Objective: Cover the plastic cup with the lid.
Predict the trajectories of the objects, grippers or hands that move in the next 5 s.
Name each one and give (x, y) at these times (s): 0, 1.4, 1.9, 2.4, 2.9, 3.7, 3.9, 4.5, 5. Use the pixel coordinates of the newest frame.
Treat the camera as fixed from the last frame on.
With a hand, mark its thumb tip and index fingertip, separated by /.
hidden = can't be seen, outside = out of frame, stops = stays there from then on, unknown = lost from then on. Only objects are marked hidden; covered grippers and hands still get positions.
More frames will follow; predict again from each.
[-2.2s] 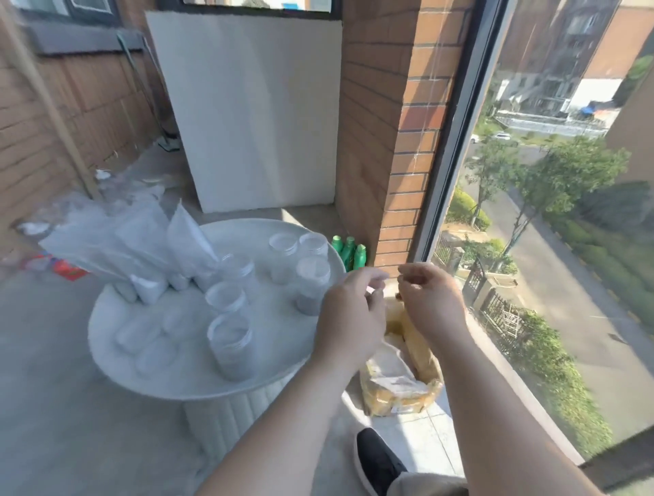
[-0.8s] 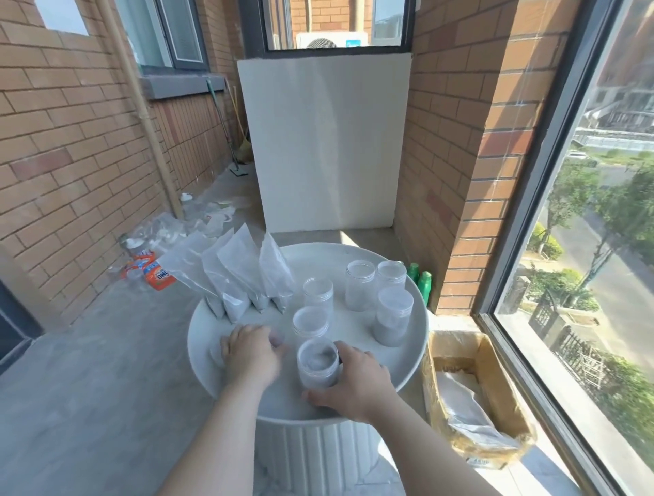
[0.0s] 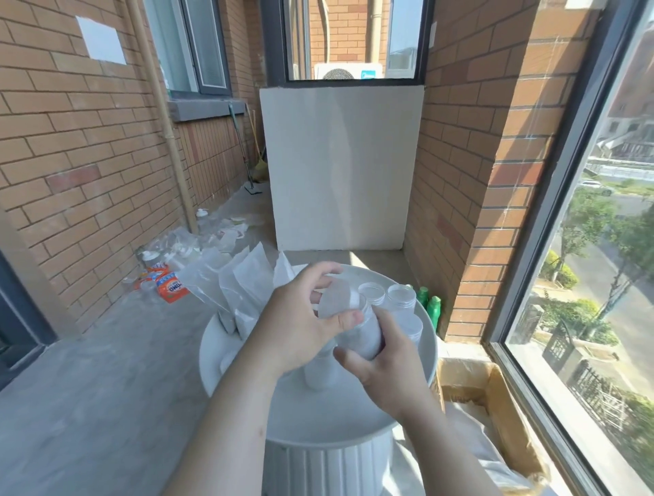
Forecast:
clear plastic cup with white powder: (359, 333) (353, 348) (358, 339) (373, 359) (384, 359) (375, 367) stops
round translucent lid: (338, 301) (352, 332) (351, 322) (374, 337) (393, 340) (403, 315) (406, 309) stops
empty clear plastic cup: (401, 300) (401, 300) (401, 300) (401, 300) (401, 300) (401, 300) (401, 300) (373, 324) (316, 311)
left hand: (363, 316)/(346, 269) (346, 291)/(324, 317) (366, 293)/(350, 295) (363, 295)/(357, 289) (314, 331)/(314, 324) (277, 327)/(283, 323) (274, 328)/(281, 327) (282, 331)/(289, 324) (276, 329)/(285, 325)
right hand: (338, 351)/(352, 320) (343, 363)/(354, 318) (339, 362)/(354, 330) (347, 368)/(372, 344) (381, 364)/(390, 318) (304, 282)/(308, 312) (337, 270)/(343, 289) (370, 294)/(369, 300) (362, 290)/(367, 295)

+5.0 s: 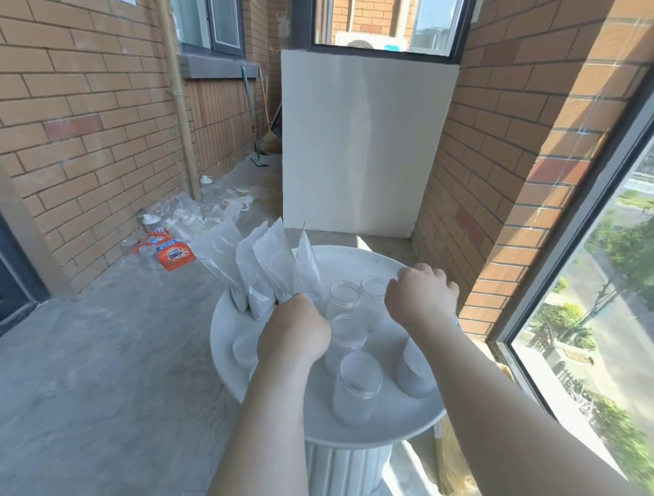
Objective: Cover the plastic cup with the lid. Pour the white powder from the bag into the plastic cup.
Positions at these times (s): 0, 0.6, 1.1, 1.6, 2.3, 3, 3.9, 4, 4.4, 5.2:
clear plastic cup with white powder: (415, 368) (418, 343) (451, 322) stops
plastic bag of white powder: (307, 268) (307, 268) (307, 268) (309, 280) (434, 295) (405, 350) (407, 355) (408, 356) (407, 356) (403, 359)
left hand: (303, 316)/(311, 311) (310, 317)/(318, 313) (283, 293)/(295, 284) (253, 272)/(262, 266) (337, 292)/(347, 288) (393, 306)/(392, 307) (392, 313)/(385, 310) (396, 317)/(385, 309) (403, 324)/(384, 309) (408, 313)/(385, 302)
right hand: (395, 281)/(398, 287) (409, 288)/(413, 280) (353, 241)/(361, 263) (315, 248)/(312, 248) (448, 220)/(445, 239) (429, 303)/(429, 346) (400, 311)/(400, 327) (398, 313)/(398, 328) (405, 333)/(406, 339) (410, 322)/(407, 342)

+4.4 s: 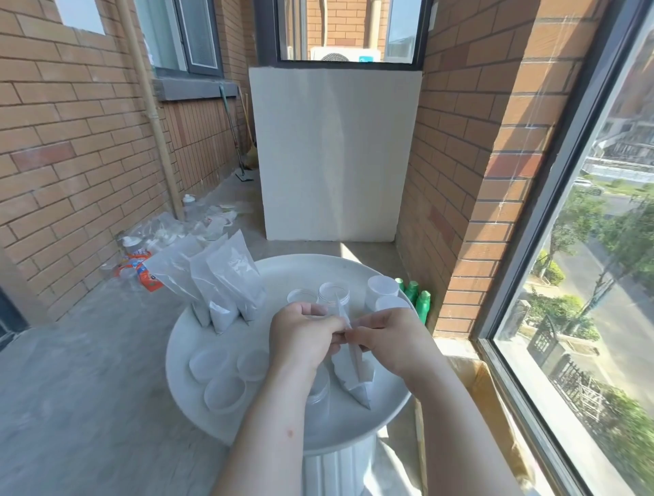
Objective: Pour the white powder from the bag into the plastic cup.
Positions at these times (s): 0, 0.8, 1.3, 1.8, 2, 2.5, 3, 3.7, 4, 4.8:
plastic bag of white powder: (353, 358) (351, 362) (356, 358) (356, 352) (356, 352) (365, 369) (369, 348) (400, 310) (397, 292) (397, 280)
left hand: (344, 327)/(327, 313) (351, 315)/(331, 306) (341, 321)/(326, 304) (322, 312)/(319, 297) (321, 306)/(318, 298) (371, 327)/(369, 334) (367, 284)/(369, 295) (389, 277)/(392, 284) (325, 335)/(288, 322) (334, 376)/(298, 320)
right hand: (346, 336)/(350, 341) (354, 324)/(352, 344) (364, 333)/(360, 342) (405, 312)/(404, 333) (403, 312)/(403, 331) (401, 313)/(395, 323) (417, 310)/(400, 352) (429, 312)/(379, 333) (448, 301)/(405, 312) (463, 288)/(416, 302)

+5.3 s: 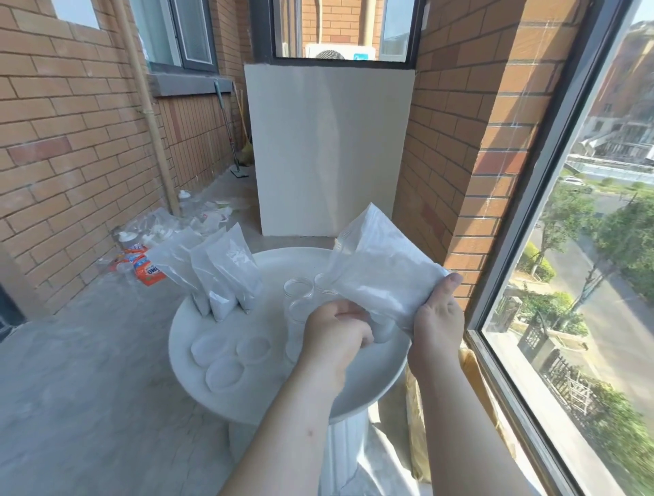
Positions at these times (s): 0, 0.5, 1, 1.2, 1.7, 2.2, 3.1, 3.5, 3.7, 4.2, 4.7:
plastic bag of white powder: (383, 271) (374, 303) (362, 305) (358, 305) (352, 308) (347, 307) (346, 308) (345, 308) (346, 307) (347, 306) (342, 304)
left hand: (371, 343)/(373, 315) (393, 366)/(396, 335) (384, 357)/(385, 326) (384, 354)/(383, 323) (385, 357)/(383, 322) (384, 354)/(380, 318) (387, 354)/(385, 313) (386, 353)/(386, 315) (385, 355)/(386, 317) (386, 353)/(385, 315) (381, 352)/(376, 311)
right hand: (460, 271)/(414, 292) (432, 280)/(411, 303) (409, 277)/(403, 296) (403, 277)/(398, 291) (396, 274)/(392, 284) (396, 276)/(391, 295) (400, 272)/(387, 284) (420, 266)/(397, 287) (419, 259)/(399, 258) (412, 254)/(403, 260) (405, 257)/(393, 270)

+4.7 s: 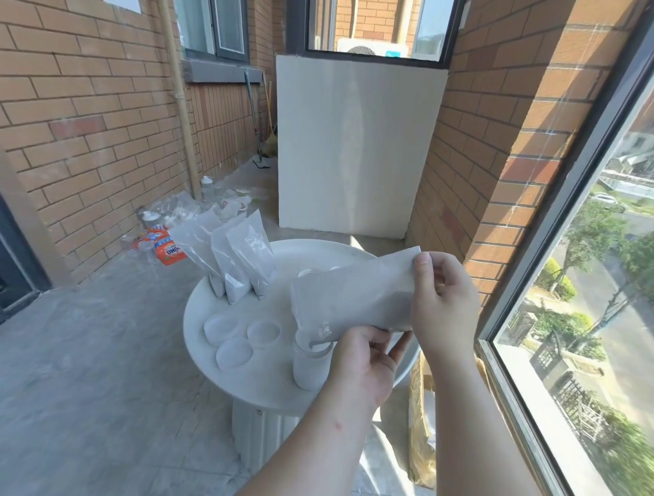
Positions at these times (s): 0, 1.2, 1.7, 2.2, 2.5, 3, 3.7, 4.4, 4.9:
left hand: (391, 348)/(389, 308) (382, 350)/(381, 314) (374, 355)/(376, 313) (383, 354)/(385, 314) (381, 355)/(382, 314) (378, 355)/(380, 317) (381, 355)/(380, 316) stops
right hand: (424, 255)/(411, 267) (402, 268)/(393, 279) (407, 266)/(398, 280) (407, 266)/(398, 281) (409, 264)/(400, 277) stops

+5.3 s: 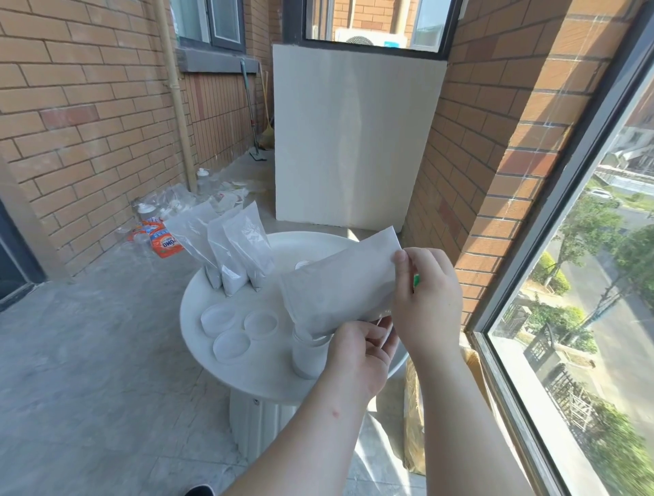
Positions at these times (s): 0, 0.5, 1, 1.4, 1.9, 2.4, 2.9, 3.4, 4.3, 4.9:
left hand: (385, 343)/(385, 311) (385, 340)/(385, 311) (383, 343)/(376, 321) (386, 330)/(390, 301) (387, 329)/(391, 302) (389, 331)/(393, 304) (388, 335)/(392, 306) stops
right hand: (406, 255)/(399, 266) (403, 255)/(397, 266) (400, 255)/(393, 267) (399, 264)/(391, 273) (396, 276)/(391, 278) (401, 272)/(396, 277) (405, 267)/(399, 272) (410, 263)/(403, 269) stops

